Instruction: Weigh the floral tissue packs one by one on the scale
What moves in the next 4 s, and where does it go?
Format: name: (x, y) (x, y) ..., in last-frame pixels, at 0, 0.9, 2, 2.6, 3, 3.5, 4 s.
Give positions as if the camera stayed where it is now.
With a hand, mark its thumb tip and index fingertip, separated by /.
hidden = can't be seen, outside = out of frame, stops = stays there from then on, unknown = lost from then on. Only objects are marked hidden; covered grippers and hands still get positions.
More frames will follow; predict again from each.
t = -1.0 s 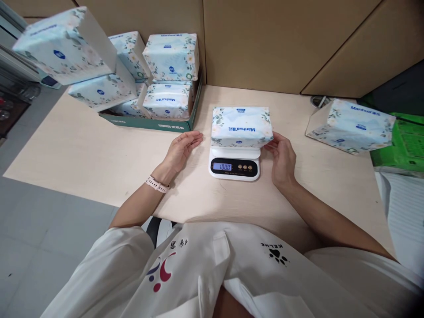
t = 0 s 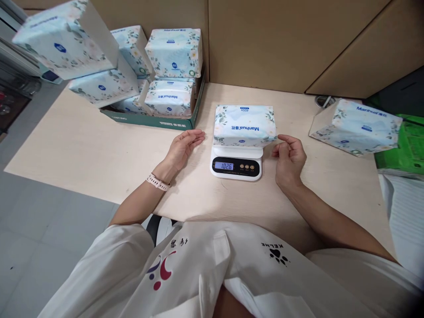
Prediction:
floral tissue pack: (244, 125) (244, 125) (292, 111) (318, 112) (315, 106) stops
floral tissue pack: (356, 127) (356, 127) (356, 127) (369, 118) (375, 117) (378, 119) (378, 119)
left hand: (197, 135)/(201, 133) (197, 135)/(200, 133) (275, 112)/(276, 92) (289, 115)/(303, 91) (278, 106)/(286, 84) (143, 110)/(143, 100) (154, 97)/(159, 108)
right hand: (282, 139)/(278, 138) (277, 141)/(278, 138) (303, 121)/(314, 106) (328, 134)/(375, 115) (356, 124)/(398, 109) (209, 105)/(202, 96) (171, 91)/(181, 89)

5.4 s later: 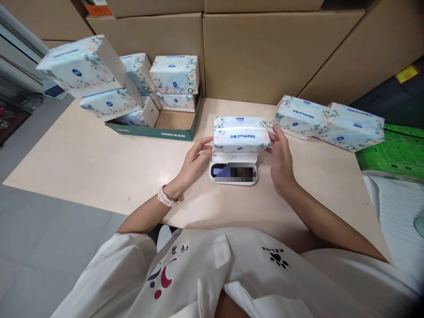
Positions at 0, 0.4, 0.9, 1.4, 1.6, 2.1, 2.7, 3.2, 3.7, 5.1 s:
floral tissue pack: (241, 135) (241, 135) (241, 135) (241, 135) (241, 135) (241, 135) (250, 133) (417, 101) (374, 99) (371, 97)
left hand: (212, 149)/(213, 140) (193, 142)/(197, 142) (197, 147)/(200, 145) (197, 147)/(200, 145) (197, 147)/(200, 145) (197, 147)/(200, 145) (234, 140)/(232, 128) unknown
right hand: (274, 144)/(269, 127) (281, 144)/(266, 141) (280, 144)/(263, 144) (277, 145)/(263, 145) (274, 145)/(263, 146) (270, 146)/(262, 148) (283, 136)/(262, 127) outside (389, 118)/(382, 112) unknown

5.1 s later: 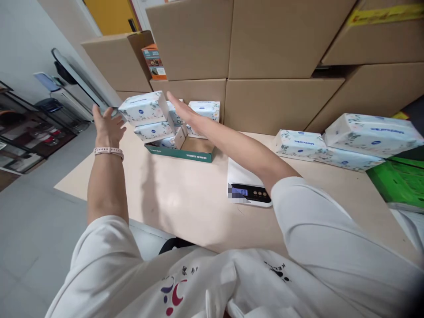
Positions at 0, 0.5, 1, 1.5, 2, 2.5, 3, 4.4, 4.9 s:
floral tissue pack: (144, 108) (197, 103) (255, 158) (254, 158) (254, 158) (254, 158) (254, 158) (254, 158) (258, 158)
left hand: (98, 94)/(125, 103) (162, 106)/(180, 92) (238, 158)/(231, 145) (217, 158)/(221, 157) (218, 160)/(222, 159) (219, 161)/(222, 160) (221, 163)/(223, 160) (223, 165)/(223, 160) (241, 161)/(240, 150)

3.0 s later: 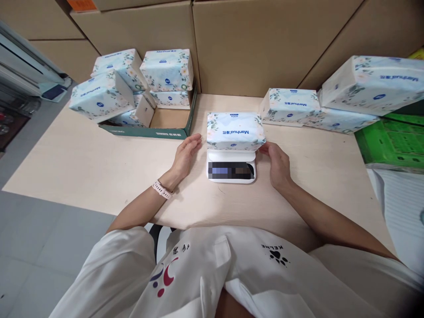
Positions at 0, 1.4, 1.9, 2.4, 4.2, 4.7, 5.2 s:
floral tissue pack: (235, 131) (235, 131) (238, 132) (305, 80) (313, 80) stops
floral tissue pack: (102, 96) (102, 96) (102, 96) (102, 96) (231, 129) (234, 132) (234, 132)
left hand: (197, 141)/(199, 137) (199, 143)/(199, 137) (215, 139)/(217, 123) (292, 77)/(291, 73) unknown
right hand: (270, 144)/(257, 144) (279, 141)/(269, 137) (258, 154)/(262, 132) (307, 98)/(340, 66) (277, 136)/(252, 126) (279, 144)/(266, 139) (272, 146)/(261, 145)

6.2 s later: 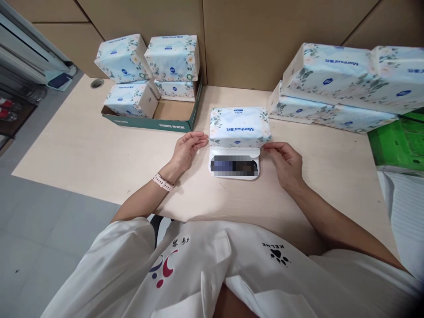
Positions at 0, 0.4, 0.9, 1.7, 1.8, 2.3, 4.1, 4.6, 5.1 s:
floral tissue pack: (240, 126) (240, 126) (240, 126) (237, 128) (237, 127) outside (399, 51) stops
floral tissue pack: (131, 100) (131, 100) (131, 100) (131, 100) (131, 100) (131, 100) (146, 104) (174, 62) hidden
right hand: (268, 149)/(264, 146) (269, 150)/(265, 146) (268, 149)/(264, 146) (268, 150)/(265, 133) (263, 151)/(260, 132) (396, 101)/(422, 65) (157, 86)/(159, 92) (215, 59)/(205, 45) unknown

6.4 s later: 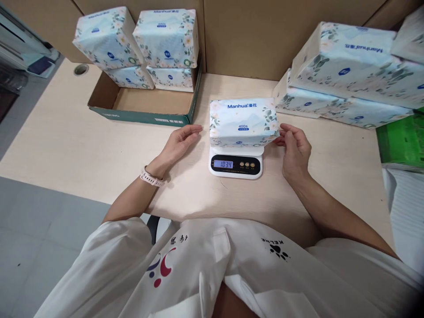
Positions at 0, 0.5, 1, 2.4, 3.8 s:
floral tissue pack: (243, 122) (243, 122) (243, 122) (253, 112) outside
left hand: (201, 135)/(203, 129) (200, 135)/(203, 130) (199, 135)/(203, 129) (234, 136)/(236, 106) (132, 12)/(156, 34)
right hand: (288, 131)/(278, 125) (285, 131)/(280, 126) (285, 131)/(278, 125) (275, 132)/(293, 96) outside/(167, 32)

